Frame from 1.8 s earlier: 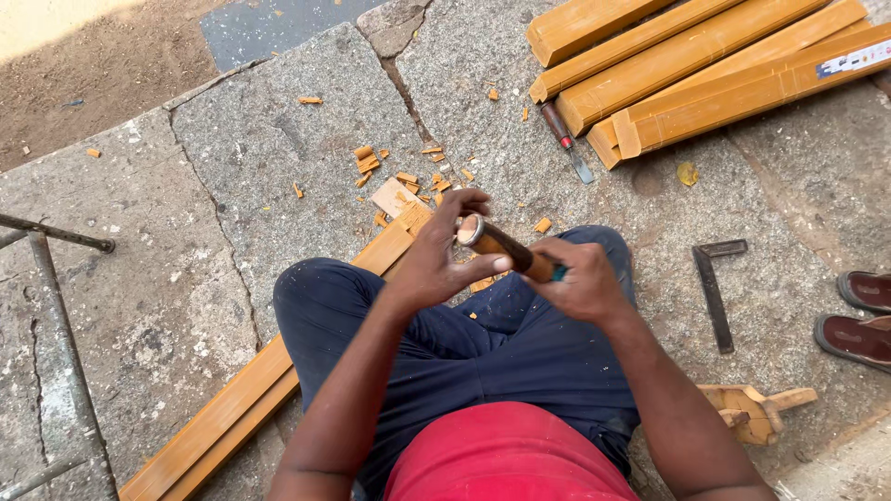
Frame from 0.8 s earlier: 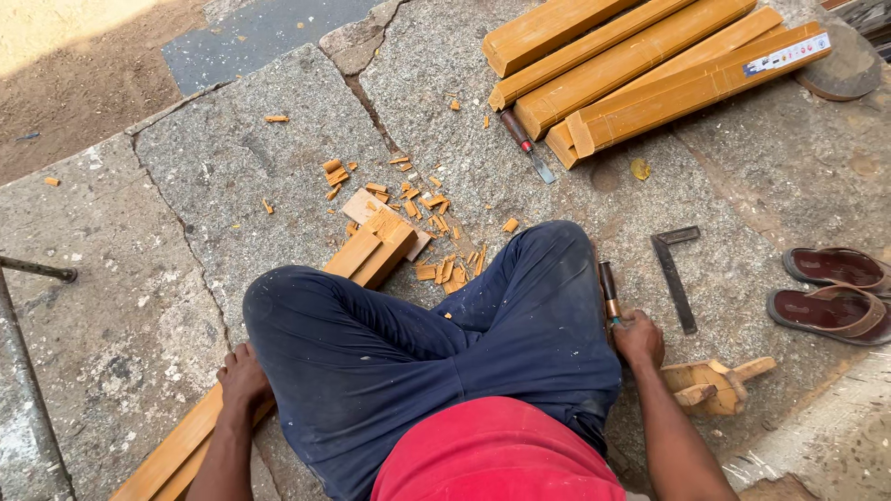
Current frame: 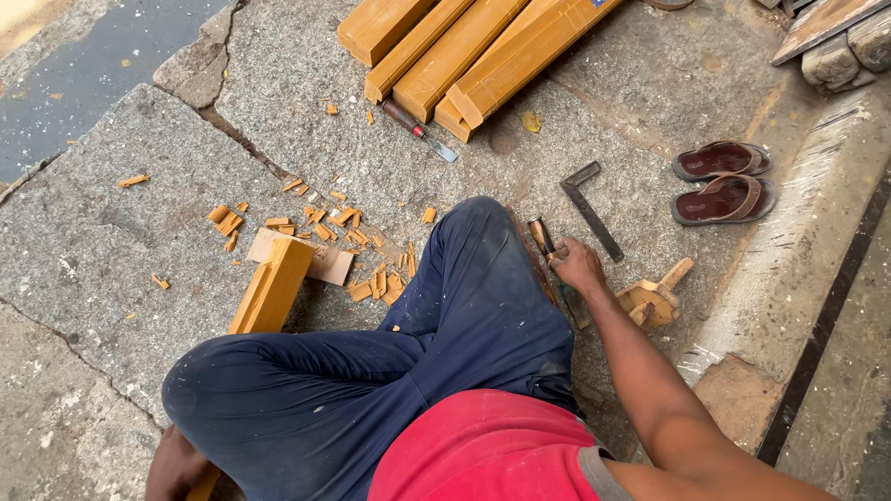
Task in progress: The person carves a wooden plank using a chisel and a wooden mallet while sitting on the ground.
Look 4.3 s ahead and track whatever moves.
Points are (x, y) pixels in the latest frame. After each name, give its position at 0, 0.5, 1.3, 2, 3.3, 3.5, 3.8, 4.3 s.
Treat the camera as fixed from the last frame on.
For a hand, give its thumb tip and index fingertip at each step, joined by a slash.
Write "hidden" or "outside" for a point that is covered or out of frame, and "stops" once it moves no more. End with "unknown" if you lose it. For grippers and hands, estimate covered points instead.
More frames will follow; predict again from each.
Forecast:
wide chisel with wooden handle and teal band: (555, 267) (548, 251) (528, 259) stops
long orange wooden plank: (262, 313) (256, 302) (232, 303) (201, 304) outside outside outside outside
right hand: (555, 262)/(559, 248) (547, 255)/(551, 238) (336, 141)/(343, 127) (334, 182)/(334, 196) (338, 270)/(316, 251) (324, 276)/(302, 252) (320, 285)/(312, 266) (301, 316)/(286, 283)

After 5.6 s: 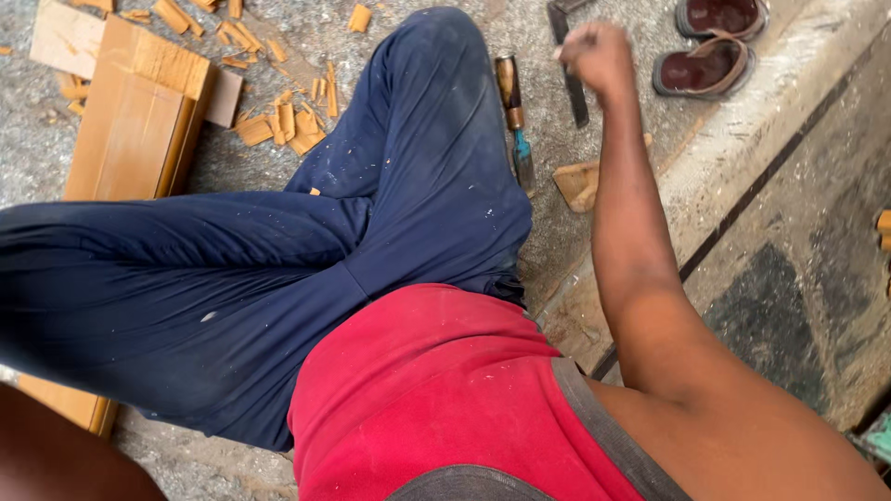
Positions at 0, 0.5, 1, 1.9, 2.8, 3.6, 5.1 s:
wide chisel with wooden handle and teal band: (515, 122) (552, 64) outside outside outside hidden outside
club-shaped wooden mallet: hidden hidden hidden (540, 77) (456, 19) outside outside
right hand: (554, 50)/(562, 49) (537, 57)/(557, 39) (371, 42)/outside (541, 107)/(540, 103) (482, 85)/(471, 76) (326, 38)/outside outside

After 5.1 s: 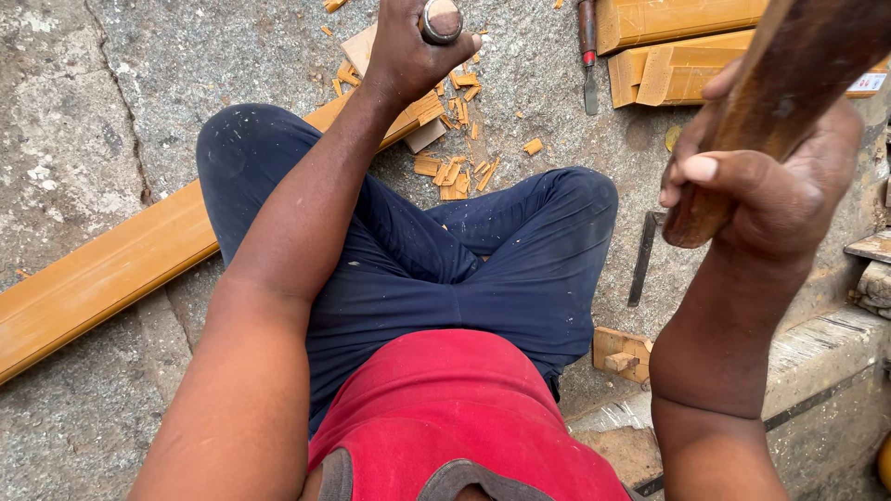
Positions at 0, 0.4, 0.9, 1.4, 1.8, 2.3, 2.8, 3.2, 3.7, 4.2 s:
club-shaped wooden mallet: (773, 97) (657, 60) (642, 35) (591, 154) (578, 168) (584, 165) (582, 161) (631, 107) (642, 103) (513, 66)
left hand: (476, 44)/outside (482, 31)/outside (472, 28)/(442, 28) (470, 35)/(444, 18) (467, 43)/(446, 12) (464, 35)/(445, 44) (458, 29)/(454, 33) (461, 29)/(443, 42) (464, 25)/(451, 37) (461, 32)/(450, 20)
right hand: (702, 153)/(716, 104) (598, 130)/(615, 104) (564, 115)/(577, 81) (580, 225)/(585, 211) (574, 229)/(573, 218) (574, 228)/(576, 216) (573, 224)/(576, 211) (597, 195)/(602, 170) (602, 202)/(608, 162) (541, 156)/(546, 118)

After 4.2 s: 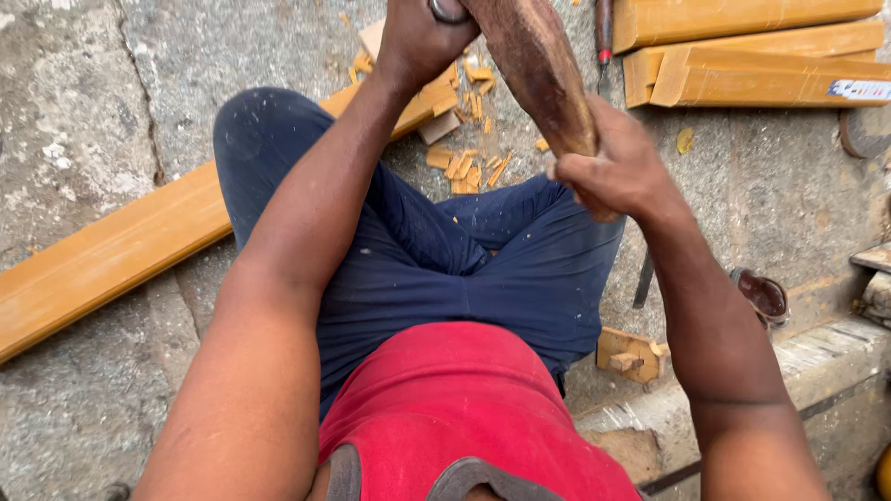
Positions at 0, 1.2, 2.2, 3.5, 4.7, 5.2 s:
wide chisel with wooden handle and teal band: (447, 11) (439, 33) (439, 45) (452, 60) (435, 74) (436, 66)
club-shaped wooden mallet: (533, 63) (584, 171) (585, 168) (518, 89) (559, 124) (446, 107)
left hand: (479, 24)/(468, 12) (488, 29)/(466, 43) (484, 42)/(463, 53) (487, 71)/(467, 66) (472, 65)/(449, 74) (438, 52)/(427, 51)
right hand: (557, 157)/(564, 118) (576, 227)/(573, 219) (579, 225)/(573, 218) (536, 208)/(540, 174) (548, 194)/(546, 182) (519, 213)/(524, 177)

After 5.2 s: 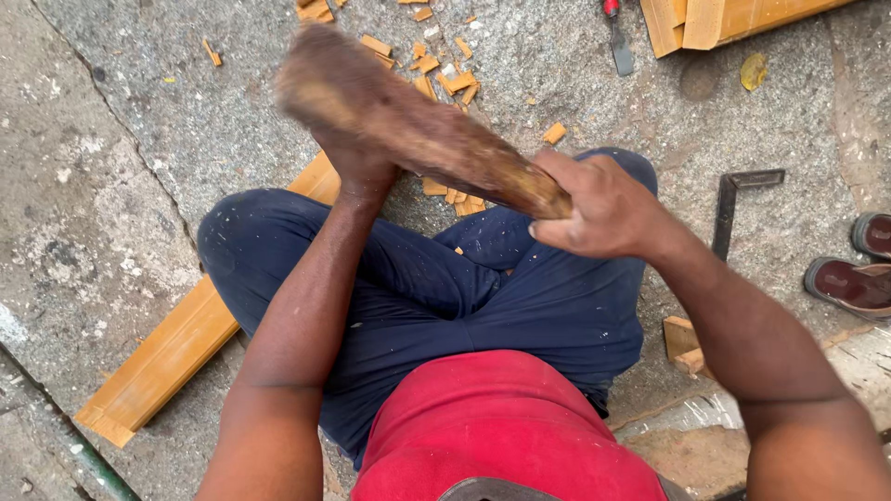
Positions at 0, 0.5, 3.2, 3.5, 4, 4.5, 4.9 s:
wide chisel with wooden handle and teal band: (403, 85) (412, 63) (407, 88) (341, 60) (375, 65) (393, 58) (395, 82)
club-shaped wooden mallet: (425, 132) (616, 99) (630, 108) (614, 119) (586, 130) (634, 121) (460, 80)
left hand: (389, 85)/(381, 84) (510, 7)/(482, 18) (509, 25)/(491, 34) (417, 48)/(383, 59) (433, 69)/(397, 77) (444, 76)/(407, 76) (446, 95)/(435, 71)
right hand: (541, 226)/(539, 181) (595, 177)/(597, 165) (625, 184)/(612, 166) (605, 198)/(597, 183) (582, 241)/(575, 202) (578, 232)/(600, 144) (500, 188)/(520, 100)

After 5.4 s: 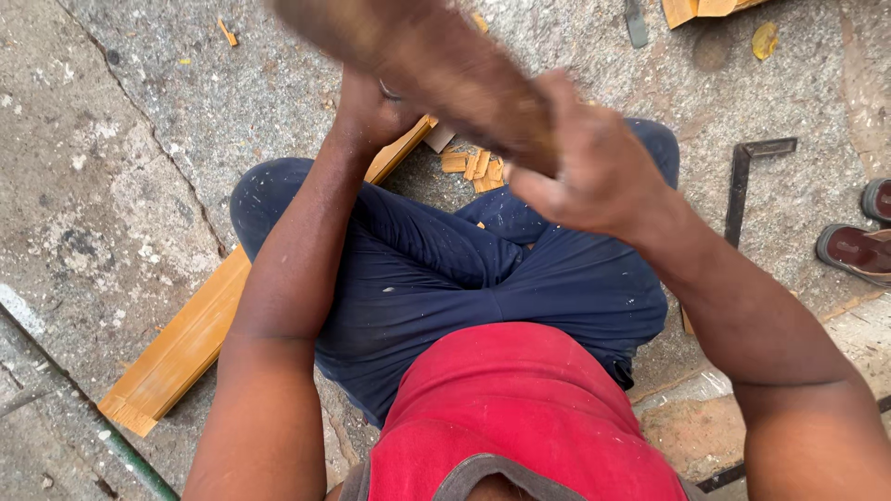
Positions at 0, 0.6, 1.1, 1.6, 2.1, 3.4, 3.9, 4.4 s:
wide chisel with wooden handle and teal band: (391, 92) (357, 92) (369, 75) (377, 103) (391, 68) (401, 66) (356, 113) (384, 81)
club-shaped wooden mallet: (439, 70) (449, 92) (600, 110) (434, 73) (543, 73) (550, 58) (422, 43) (485, 50)
left hand: (443, 100)/(430, 81) (398, 78)/(382, 59) (422, 79)/(395, 81) (431, 104)/(422, 70) (448, 69)/(414, 71) (445, 79)/(421, 75) (407, 92)/(391, 57) (445, 90)/(433, 50)
right hand: (515, 169)/(528, 98) (523, 189)/(535, 126) (587, 206)/(606, 153) (525, 170)/(528, 90) (558, 185)/(584, 99) (567, 164)/(600, 60) (534, 168)/(548, 69) (558, 172)/(576, 68)

